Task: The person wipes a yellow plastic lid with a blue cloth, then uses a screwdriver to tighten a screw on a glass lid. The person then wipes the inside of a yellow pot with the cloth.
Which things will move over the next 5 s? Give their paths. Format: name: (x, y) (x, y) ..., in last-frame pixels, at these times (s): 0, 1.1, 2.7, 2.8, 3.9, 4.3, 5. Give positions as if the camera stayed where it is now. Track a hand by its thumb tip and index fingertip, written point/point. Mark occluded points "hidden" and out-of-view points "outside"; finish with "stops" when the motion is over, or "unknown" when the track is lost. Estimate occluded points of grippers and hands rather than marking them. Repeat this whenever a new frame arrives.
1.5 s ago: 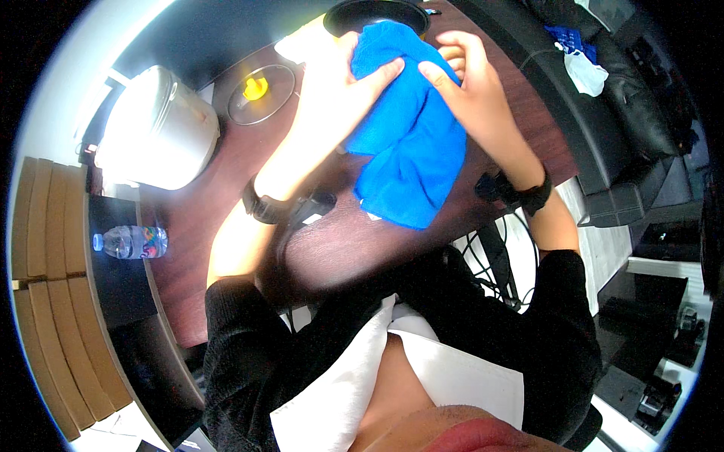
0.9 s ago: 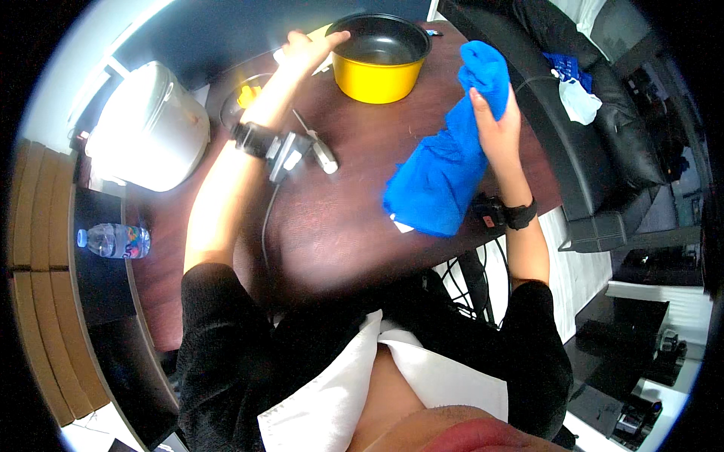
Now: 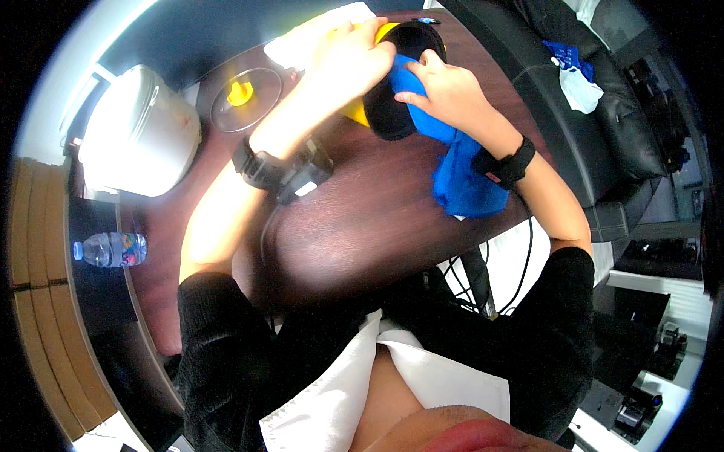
blue cloth: (455, 153) (430, 150) (405, 153) (404, 153) (424, 149) (445, 153) (452, 147)
yellow pot with black interior: (387, 81) (416, 76) (409, 60) (407, 60) (403, 66) (390, 67) (401, 75)
left hand: (384, 42)/(382, 22) (447, 62)/(423, 25) (367, 39)/(370, 19) (367, 39)/(371, 19) (373, 33)/(370, 16) (409, 45)/(395, 20) (425, 44)/(403, 22)
right hand: (403, 94)/(412, 68) (440, 47)/(413, 41) (356, 63)/(363, 45) (349, 69)/(354, 53) (357, 101)/(353, 85) (404, 78)/(396, 57) (433, 116)/(453, 70)

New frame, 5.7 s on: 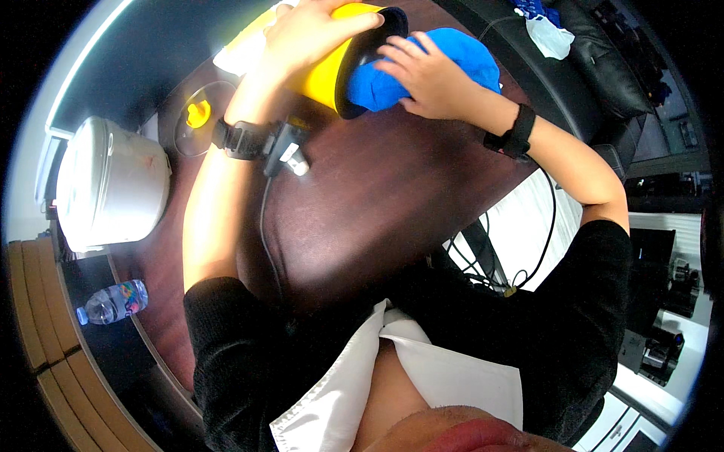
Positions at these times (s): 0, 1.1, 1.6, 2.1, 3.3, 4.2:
blue cloth: (447, 56) (467, 50) (461, 60) (431, 76) (454, 70) (475, 69)
yellow pot with black interior: (343, 61) (347, 55) (354, 43) (331, 54) (370, 36) (365, 54)
left hand: (377, 21)/(350, 1) (389, 7)/outside (368, 74)/(303, 11) (357, 7)/outside (394, 11)/outside (371, 33)/outside
right hand: (404, 93)/(379, 63) (389, 49)/(385, 44) (374, 80)/(367, 67) (386, 42)/(371, 23) (390, 67)/(388, 51) (404, 52)/(401, 49)

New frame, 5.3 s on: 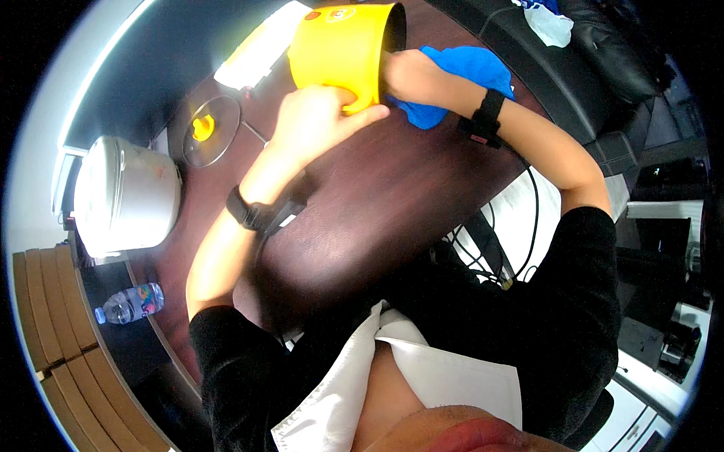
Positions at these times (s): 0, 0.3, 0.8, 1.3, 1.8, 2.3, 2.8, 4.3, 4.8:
blue cloth: (458, 73) (455, 74) (434, 85) (422, 88) (425, 85) (437, 70) (428, 96) (406, 86) (377, 115)
yellow pot with black interior: (346, 54) (318, 95) (313, 90) (311, 92) (304, 90) (307, 86) (311, 85) (301, 79) (289, 78)
left hand: (380, 115)/(337, 112) (336, 89)/(287, 102) (330, 57)/(286, 75) (321, 58)/(280, 76) (322, 56)/(275, 76) (326, 50)/(279, 72) (319, 53)/(268, 73) (315, 44)/(276, 69) (307, 43)/(270, 65)
right hand: (387, 80)/(378, 68) (377, 69)/(364, 57) (352, 119)/(351, 111) (334, 128)/(334, 119) (348, 91)/(350, 87) (362, 58)/(350, 50) (338, 139)/(333, 125) (357, 57)/(358, 45) (322, 84)/(315, 78)

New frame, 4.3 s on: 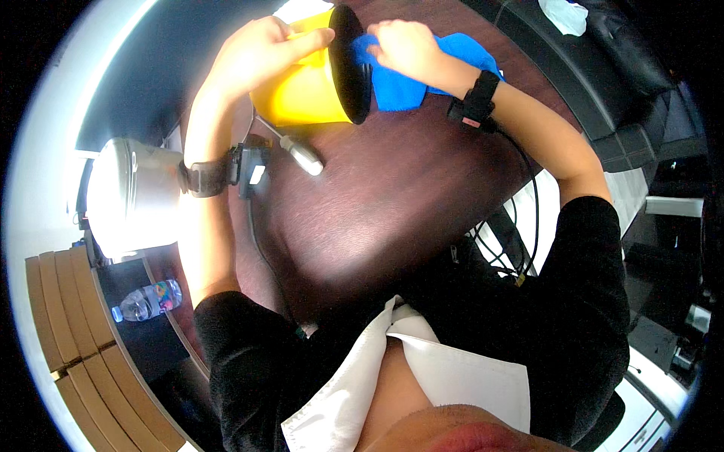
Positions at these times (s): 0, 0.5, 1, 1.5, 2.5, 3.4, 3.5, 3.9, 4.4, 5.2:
blue cloth: (424, 77) (395, 107) (381, 86) (387, 84) (414, 74) (369, 104) (368, 106) (348, 112) (348, 125) (336, 111)
yellow pot with black interior: (315, 72) (302, 72) (300, 79) (303, 83) (286, 69) (270, 66) (266, 68) (261, 73) (255, 80) (253, 93)
left hand: (327, 36)/(288, 63) (319, 36)/(281, 59) (320, 40)/(285, 57) (323, 49)/(284, 79) (263, 39)/(267, 78) (306, 45)/(331, 30) (293, 43)/(324, 29) (272, 53)/(307, 34) (242, 55)/(306, 30) (278, 46)/(303, 38)
right hand: (372, 48)/(372, 36) (337, 76)/(330, 71) (337, 15)/(324, 20) (347, 14)/(336, 16) (381, 24)/(376, 7) (351, 87)/(337, 65) (353, 96)/(338, 75) (323, 81)/(312, 57) (324, 96)/(318, 78) (314, 59)/(303, 35)

